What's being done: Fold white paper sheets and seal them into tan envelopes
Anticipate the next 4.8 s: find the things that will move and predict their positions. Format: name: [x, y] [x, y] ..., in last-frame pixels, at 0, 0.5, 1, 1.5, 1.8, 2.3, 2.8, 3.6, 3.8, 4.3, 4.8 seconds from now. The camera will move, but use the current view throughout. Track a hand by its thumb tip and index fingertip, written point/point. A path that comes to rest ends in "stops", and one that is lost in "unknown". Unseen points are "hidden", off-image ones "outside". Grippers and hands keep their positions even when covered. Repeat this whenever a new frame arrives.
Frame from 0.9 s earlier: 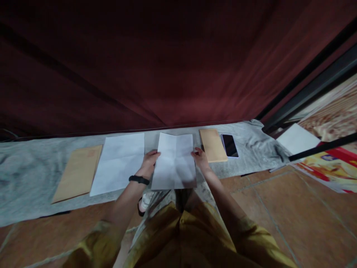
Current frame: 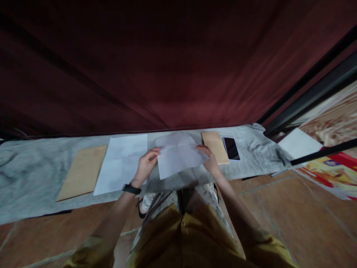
left hand: [158, 155]/[159, 155] [159, 166]/[164, 165] [160, 165]/[169, 161] [185, 166]/[187, 155] [184, 165]/[184, 155] [179, 169]/[179, 159] [180, 169]/[179, 160] [179, 170]/[178, 160] [179, 170]/[178, 160] [171, 174]/[167, 165] [177, 186]/[179, 175]
right hand: [199, 153]/[196, 148] [200, 170]/[193, 164] [203, 174]/[194, 166] [184, 160]/[182, 153] [184, 162]/[184, 153] [184, 163]/[185, 154] [180, 159]/[179, 151] [179, 147]/[179, 141] [172, 153]/[170, 147] [182, 161]/[181, 153] [190, 185]/[188, 172]

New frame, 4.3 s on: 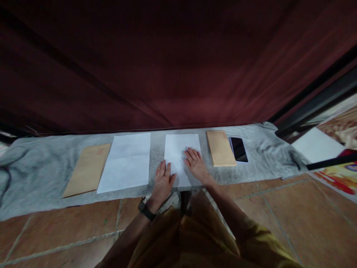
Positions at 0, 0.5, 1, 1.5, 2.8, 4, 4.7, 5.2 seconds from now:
white paper sheet: [182, 158] [182, 158] [183, 158] [182, 166] [182, 162] [182, 154] stops
left hand: [174, 175]/[171, 164] [180, 187]/[182, 175] [176, 184]/[183, 176] [170, 195]/[180, 187] [169, 178]/[170, 174] [167, 156]/[166, 161] stops
right hand: [186, 160]/[185, 152] [194, 187]/[192, 173] [199, 184]/[192, 176] [208, 188]/[195, 183] [200, 174]/[196, 172] [198, 156]/[199, 159] stops

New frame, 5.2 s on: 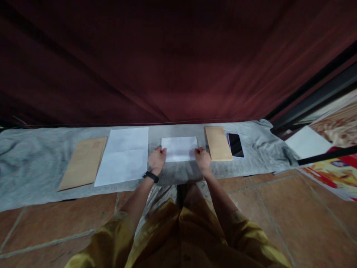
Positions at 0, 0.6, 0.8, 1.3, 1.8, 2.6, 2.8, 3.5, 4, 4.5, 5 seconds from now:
left hand: [165, 150]/[163, 153] [165, 149]/[162, 153] [165, 149]/[162, 152] [165, 149]/[162, 152] [166, 150]/[162, 151] [166, 150]/[164, 150] [166, 150]/[164, 150] [166, 150]/[164, 150] [166, 150]/[163, 149] [165, 149]/[162, 148] [170, 153]/[172, 146]

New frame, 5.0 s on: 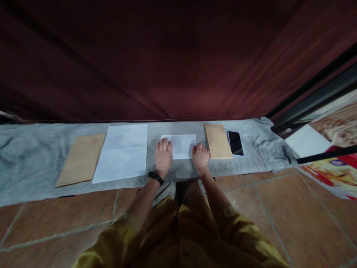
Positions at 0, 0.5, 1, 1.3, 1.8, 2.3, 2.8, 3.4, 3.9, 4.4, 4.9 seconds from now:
left hand: [169, 151]/[171, 144] [184, 160]/[184, 150] [183, 162]/[183, 151] [181, 162]/[183, 152] [175, 162]/[172, 151] [177, 155]/[174, 144] [183, 147]/[179, 138] [174, 152]/[169, 143] [172, 155]/[169, 146] [173, 155]/[169, 145] [175, 154]/[171, 144]
right hand: [196, 147]/[198, 148] [196, 147]/[197, 148] [183, 149]/[183, 143] [179, 152]/[179, 145] [184, 152]/[185, 144] [184, 152]/[185, 144] [184, 152]/[185, 144] [184, 152]/[184, 144] [175, 150]/[175, 142] [179, 146]/[179, 138] [186, 144]/[187, 137]

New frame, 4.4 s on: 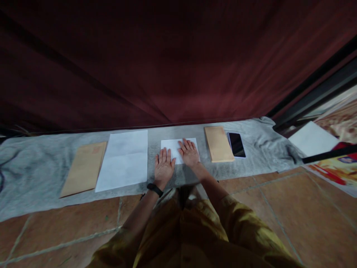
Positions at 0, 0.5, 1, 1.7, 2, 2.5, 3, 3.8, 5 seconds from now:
white paper sheet: [179, 150] [179, 151] [180, 151] [179, 151] [181, 153] [183, 159] stops
left hand: [174, 160]/[169, 150] [175, 158]/[172, 149] [177, 154]/[174, 145] [169, 167]/[167, 157] [168, 167]/[166, 157] [166, 164]/[164, 154] [167, 175]/[176, 163] [170, 178]/[177, 168] [170, 168]/[174, 166]
right hand: [179, 150]/[179, 142] [187, 148]/[187, 141] [187, 148]/[187, 140] [187, 144]/[187, 138] [190, 142]/[189, 139] [198, 155]/[198, 157] [197, 162]/[196, 163] unknown

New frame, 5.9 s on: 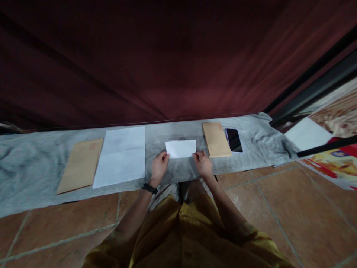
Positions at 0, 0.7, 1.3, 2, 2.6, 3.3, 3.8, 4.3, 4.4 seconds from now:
white paper sheet: [181, 149] [181, 150] [181, 153] [180, 156] [180, 150] stops
left hand: [169, 155]/[169, 157] [168, 156]/[169, 158] [168, 163]/[169, 163] [165, 170]/[175, 164] [169, 159]/[169, 162] [170, 155]/[168, 150] [170, 155]/[171, 154] stops
right hand: [194, 155]/[194, 156] [194, 155]/[195, 157] [195, 161]/[193, 159] [194, 168]/[187, 161] [193, 156]/[192, 159] [192, 152]/[193, 151] stops

